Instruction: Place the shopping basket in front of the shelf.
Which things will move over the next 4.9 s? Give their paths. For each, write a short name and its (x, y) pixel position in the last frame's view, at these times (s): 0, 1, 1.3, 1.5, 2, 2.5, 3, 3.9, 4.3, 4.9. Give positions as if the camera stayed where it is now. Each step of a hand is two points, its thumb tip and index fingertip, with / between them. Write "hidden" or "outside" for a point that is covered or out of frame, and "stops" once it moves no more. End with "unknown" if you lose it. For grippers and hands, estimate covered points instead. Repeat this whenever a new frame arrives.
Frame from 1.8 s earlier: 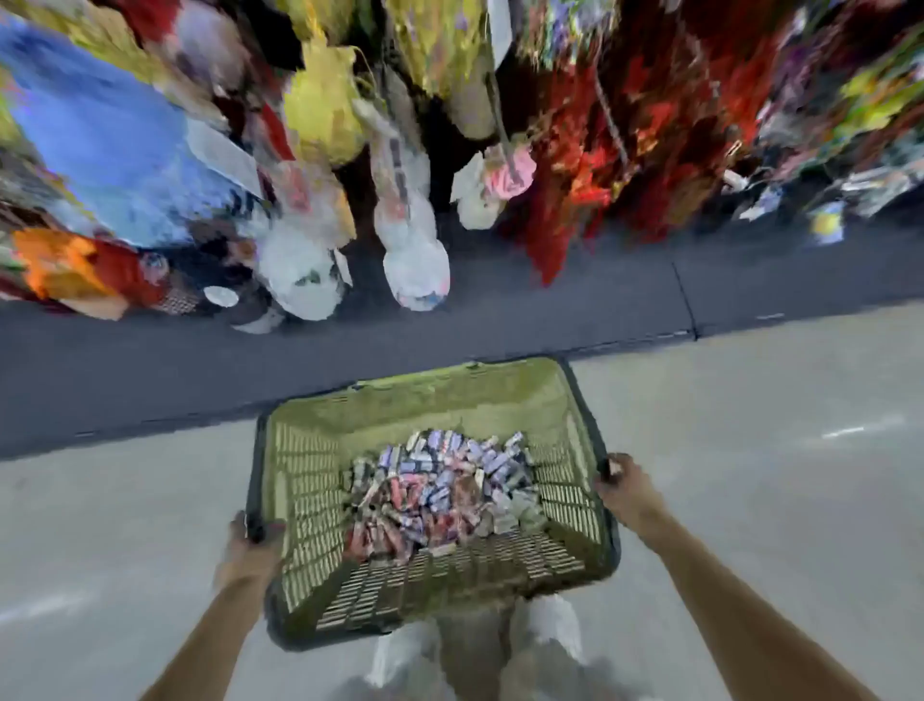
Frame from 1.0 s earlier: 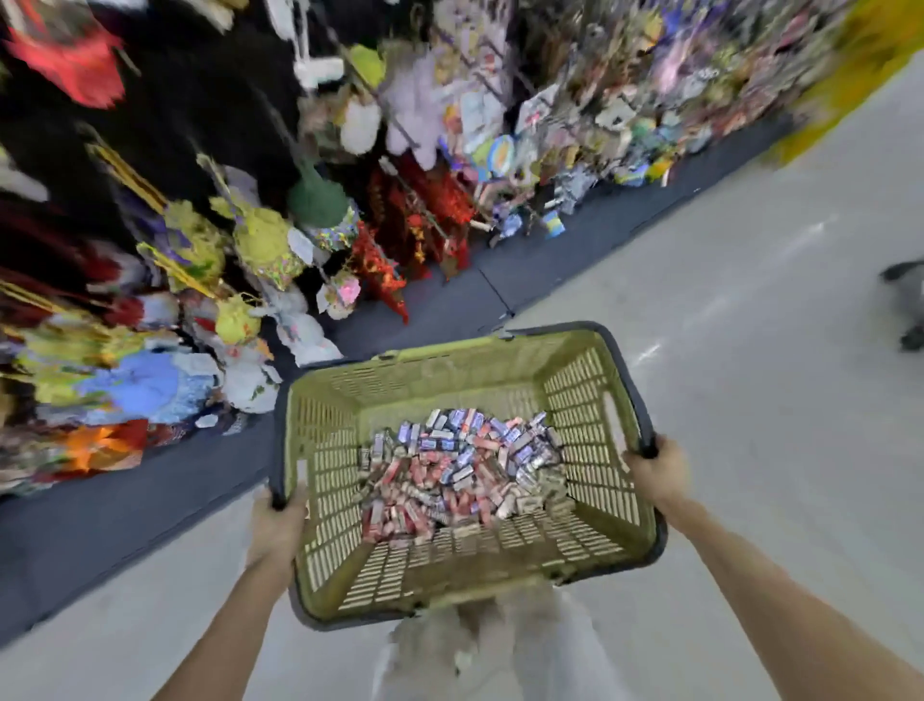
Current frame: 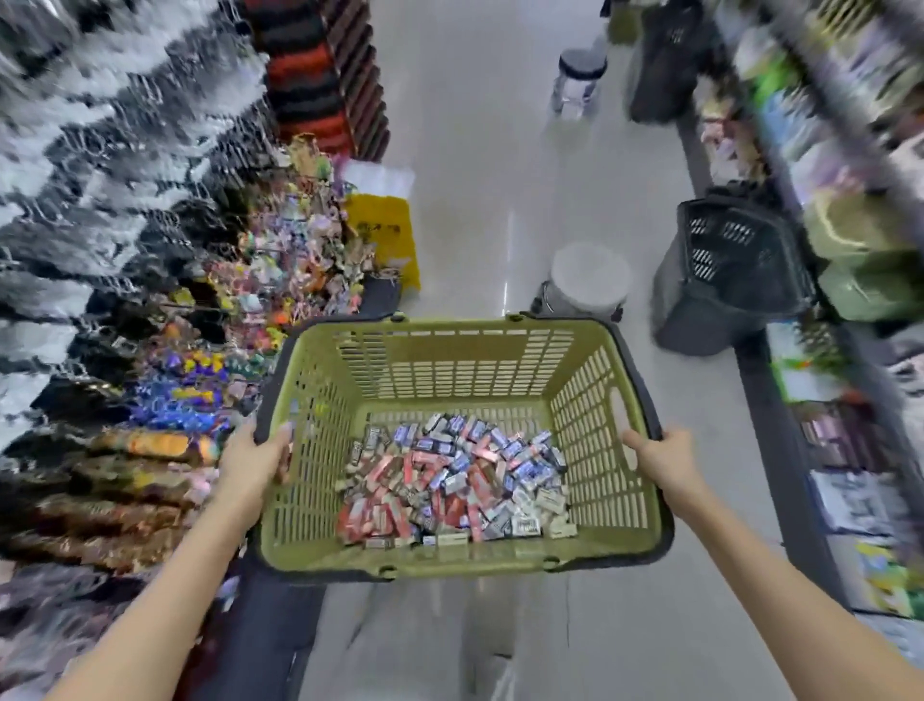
green shopping basket: (462, 448) (530, 145) (536, 94) (549, 68) (599, 22) outside outside (683, 2) (678, 31) (660, 70)
left hand: (286, 427)/(285, 434) (444, 80)/(442, 76) (468, 28)/(466, 32) outside/(485, 3) outside outside outside outside outside (673, 17)/(671, 12)
right hand: (621, 434)/(626, 441) (622, 102)/(627, 110) (618, 57)/(617, 52) (623, 28)/(626, 39) outside outside outside outside (706, 3)/(704, 5) (677, 52)/(678, 54)

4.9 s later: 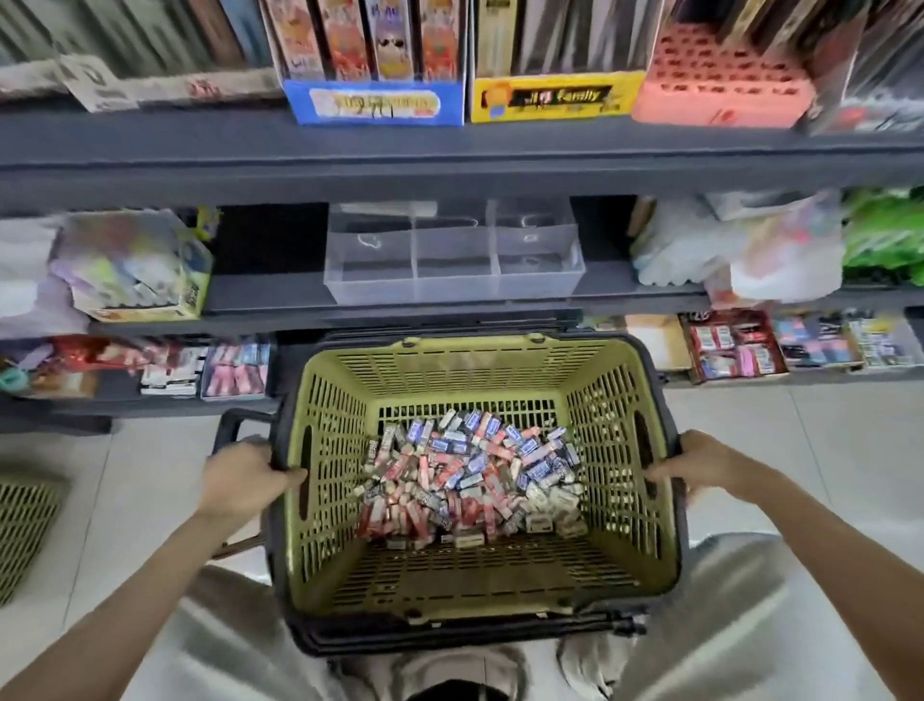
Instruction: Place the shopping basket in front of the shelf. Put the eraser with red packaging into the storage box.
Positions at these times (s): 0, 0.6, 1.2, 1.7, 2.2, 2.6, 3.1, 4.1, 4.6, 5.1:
bunch of red erasers: hidden hidden hidden hidden hidden (502, 457) (457, 444) (431, 439) (402, 464) (421, 479)
left hand: (309, 468)/(275, 480) (346, 387)/(334, 336) (336, 453)/(333, 398) (337, 452)/(343, 397) (346, 449)/(336, 410) (428, 444)/(419, 415) (480, 436)/(480, 425) (446, 473)/(445, 397) (425, 436)/(429, 438) (447, 458)/(457, 465)
right hand: (644, 479)/(662, 480) (626, 358)/(635, 330) (497, 513)/(490, 474) (484, 536)/(482, 466) (489, 509)/(497, 477) (478, 482)/(475, 443) (450, 467)/(456, 419) (489, 452)/(490, 445) (463, 510)/(479, 470) (424, 479)/(414, 453)

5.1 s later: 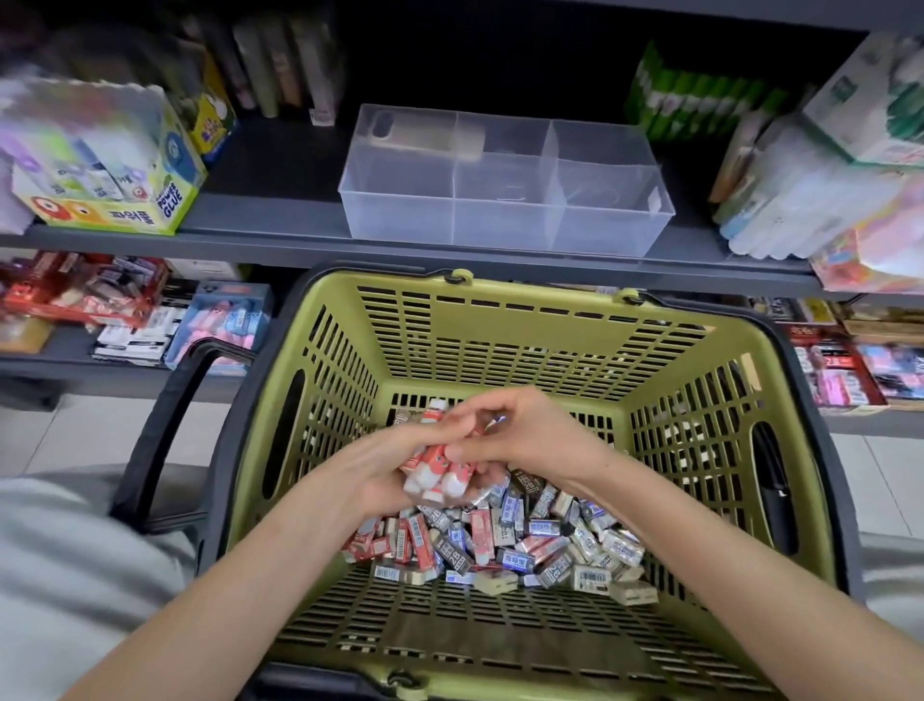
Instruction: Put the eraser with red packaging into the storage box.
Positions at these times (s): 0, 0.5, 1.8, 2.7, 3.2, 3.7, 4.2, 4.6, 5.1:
bunch of red erasers: (440, 460) (403, 418) (411, 306) (340, 206) (351, 212) (360, 212) (348, 179) (395, 176) (413, 168)
red-sleeved eraser: hidden hidden hidden (499, 168) (408, 213) (410, 205) stops
red-sleeved eraser: hidden hidden hidden hidden hidden hidden (541, 145) (517, 193) hidden
left hand: (480, 433)/(493, 446) (442, 417)/(451, 381) (447, 309)/(462, 292) (369, 193)/(356, 177) (374, 201)/(372, 185) (387, 207)/(380, 183) (380, 160)/(369, 135) (422, 151)/(421, 143) (444, 143)/(431, 134)
right hand: (446, 459)/(433, 421) (462, 523)/(499, 526) (460, 260)/(441, 239) (510, 148)/(512, 160) (402, 210)/(433, 206) (398, 140)/(403, 174) (534, 134)/(543, 140) (523, 198)/(512, 209) (441, 177)/(460, 155)

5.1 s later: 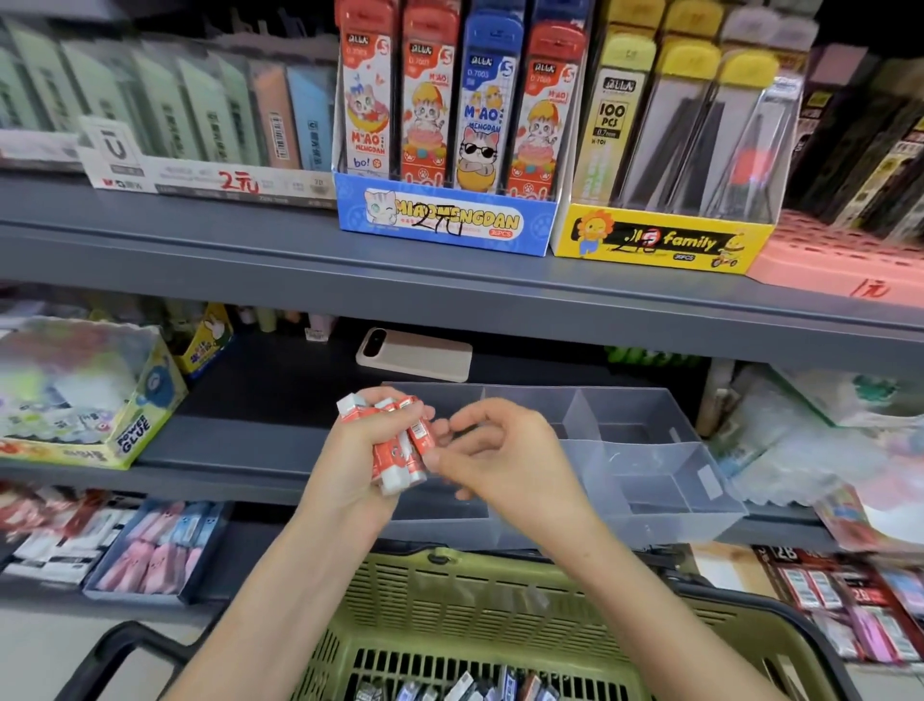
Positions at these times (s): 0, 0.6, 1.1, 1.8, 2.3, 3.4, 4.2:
bunch of red erasers: (390, 441) (299, 461) (296, 467) (341, 460) (393, 459) (336, 448) (311, 451)
red-sleeved eraser: hidden hidden hidden (535, 415) (505, 437) (507, 451) (507, 451)
red-sleeved eraser: hidden hidden hidden hidden hidden (476, 410) (424, 441)
left hand: (424, 416)/(412, 400) (335, 427)/(326, 414) (317, 417)/(322, 415) (365, 400)/(378, 417) (422, 429)/(433, 419) (365, 402)/(360, 402) (334, 422)/(354, 401)
right hand: (419, 454)/(440, 432) (411, 411)/(416, 422) (400, 409)/(404, 411) (513, 395)/(551, 434) (517, 433)/(524, 441) (479, 399)/(478, 408) (435, 420)/(427, 416)

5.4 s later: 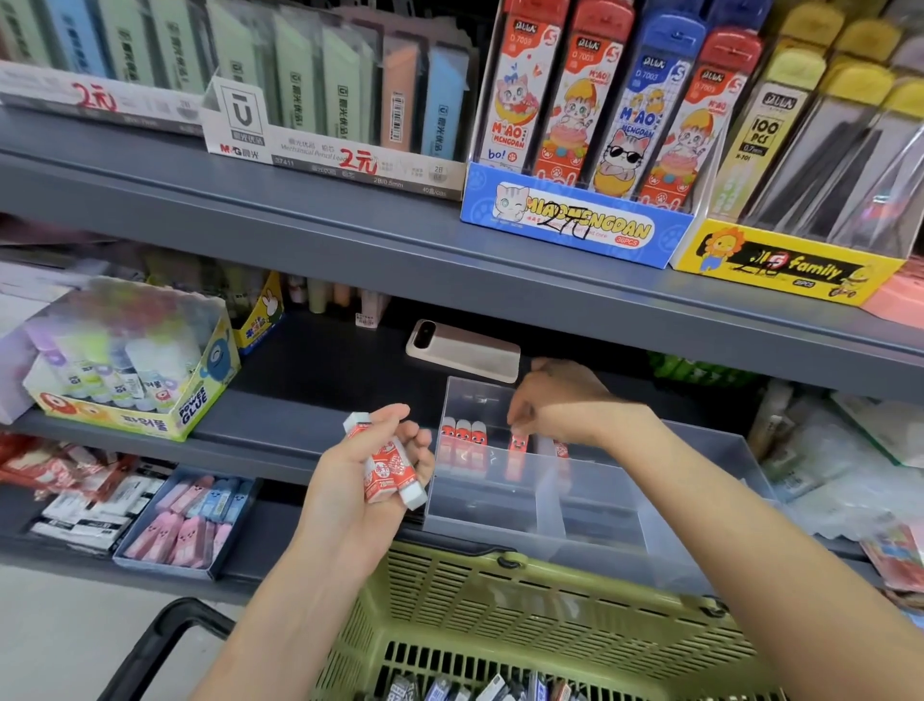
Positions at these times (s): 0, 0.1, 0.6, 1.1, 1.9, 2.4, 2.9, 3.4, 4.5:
red-sleeved eraser: hidden hidden hidden hidden (605, 409) (575, 453) stops
red-sleeved eraser: hidden hidden hidden hidden (395, 455) (481, 453) (567, 453) (605, 453) (597, 478)
left hand: (410, 416)/(415, 407) (413, 416)/(420, 408) (410, 416)/(414, 411) (416, 416)/(421, 409) (428, 404)/(433, 421) (492, 419)/(514, 411) (569, 427)/(566, 417) (524, 492)/(520, 465) (427, 619)/(436, 608)
right hand: (513, 419)/(511, 426) (512, 414)/(515, 431) (487, 435)/(484, 442) (499, 460)/(477, 446) (608, 393)/(625, 393) (589, 432)/(568, 431) (562, 468)/(567, 462) (597, 442)/(616, 454) outside

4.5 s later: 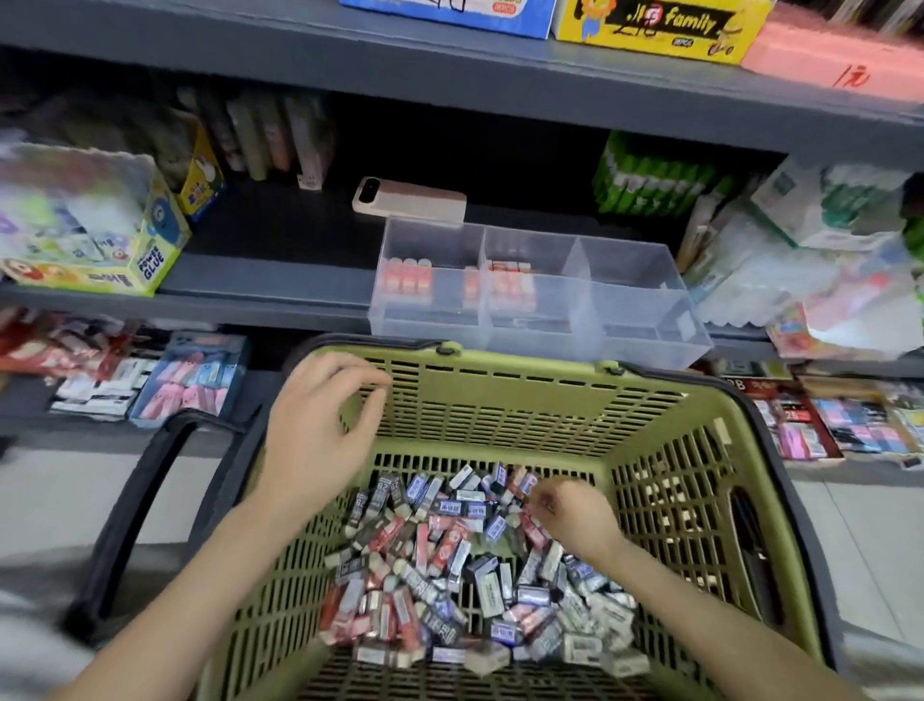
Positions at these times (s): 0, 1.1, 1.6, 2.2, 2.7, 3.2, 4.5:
bunch of red erasers: hidden (487, 477) (448, 486) (430, 495) (439, 502) (413, 508) (382, 482)
left hand: (376, 392)/(385, 386) (506, 478)/(478, 442) (468, 472)/(458, 435) (471, 457)/(459, 453) (477, 484)/(469, 472) (448, 488)/(436, 470) (433, 463)/(423, 434)
right hand: (531, 500)/(529, 500) (504, 489)/(513, 481) (539, 541)/(538, 510) (519, 496)/(533, 507) (515, 481)/(506, 463) (503, 496)/(518, 509) (462, 499)/(464, 494)

